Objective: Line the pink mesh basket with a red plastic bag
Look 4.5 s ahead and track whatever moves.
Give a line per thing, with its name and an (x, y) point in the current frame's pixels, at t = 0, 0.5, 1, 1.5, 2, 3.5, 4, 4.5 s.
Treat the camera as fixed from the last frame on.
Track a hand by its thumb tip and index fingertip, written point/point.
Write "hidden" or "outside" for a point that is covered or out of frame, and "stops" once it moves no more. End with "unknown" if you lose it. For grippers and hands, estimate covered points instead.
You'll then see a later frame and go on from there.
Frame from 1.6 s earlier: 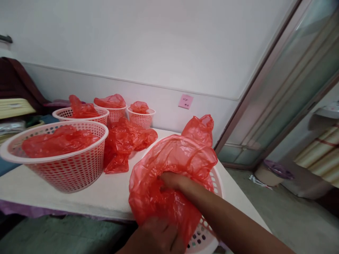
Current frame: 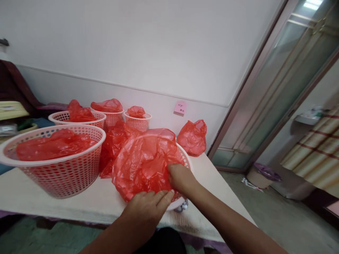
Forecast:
pink mesh basket: (155, 175) (156, 173) (154, 174) (153, 181) (148, 195) (144, 196) (146, 191) (148, 187)
red plastic liner bag: (148, 167) (153, 163) (152, 166) (151, 176) (147, 193) (143, 191) (144, 187) (146, 184)
left hand: (155, 208)/(172, 193) (157, 207)/(171, 195) (154, 210)/(166, 202) (161, 225)/(170, 217) (156, 151)/(158, 144) (142, 139)/(136, 141) unknown
right hand: (171, 174)/(169, 175) (189, 167)/(190, 164) (194, 169)/(194, 165) (186, 153)/(186, 147) (184, 156)/(181, 154) (185, 152)/(186, 160) (189, 151)/(189, 155) (182, 157)/(181, 158)

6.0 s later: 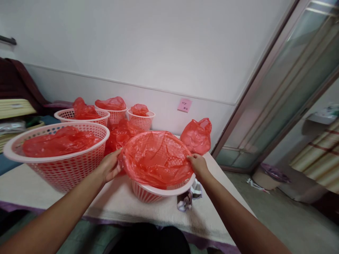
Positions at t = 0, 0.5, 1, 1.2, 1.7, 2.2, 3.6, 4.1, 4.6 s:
red plastic liner bag: (157, 159) (156, 156) (156, 154) (155, 153) (155, 154) (155, 153) (153, 153) (154, 155) (154, 157)
left hand: (129, 150)/(131, 148) (119, 143)/(122, 150) (124, 160)/(126, 156) (125, 162)/(125, 157) (125, 162)/(125, 156) (125, 161)/(125, 156) (120, 167)/(124, 163) (127, 172)/(129, 168) unknown
right hand: (187, 157)/(189, 160) (184, 156)/(185, 157) (184, 153)/(182, 156) (186, 155)/(184, 155) (187, 161)/(187, 163) (182, 170)/(184, 171) (183, 170)/(185, 171) (183, 171)/(183, 171) (182, 173)/(182, 173)

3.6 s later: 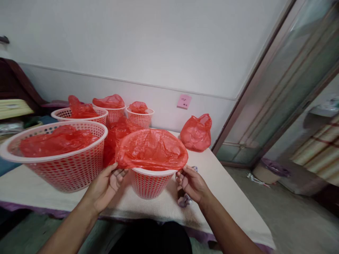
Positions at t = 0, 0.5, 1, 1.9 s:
left hand: (119, 165)/(122, 161) (126, 170)/(127, 166) unknown
right hand: (182, 167)/(184, 168) (182, 168)/(182, 167) (181, 170)/(182, 170) (179, 176)/(176, 165)

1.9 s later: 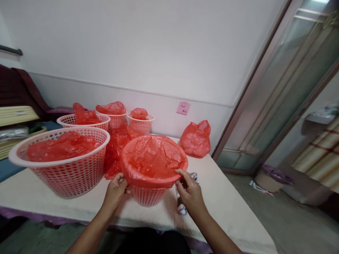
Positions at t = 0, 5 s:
pink mesh basket: (153, 174) (160, 180)
red plastic liner bag: (154, 160) (160, 174)
left hand: (131, 176)/(128, 178) (116, 185)/(120, 185)
right hand: (178, 181)/(174, 171) (189, 164)/(194, 165)

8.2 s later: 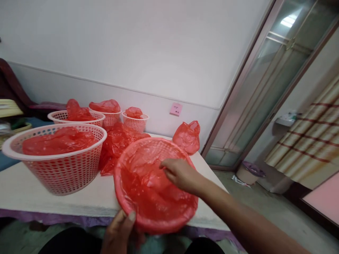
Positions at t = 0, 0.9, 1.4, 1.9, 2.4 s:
pink mesh basket: hidden (157, 173) (163, 174) (209, 143) (205, 151)
red plastic liner bag: hidden (157, 164) (163, 163) (215, 136) (209, 144)
right hand: (168, 172)/(159, 172) (189, 176)/(184, 176) (191, 176)/(190, 174) (233, 157)/(233, 154) (218, 154)/(217, 152)

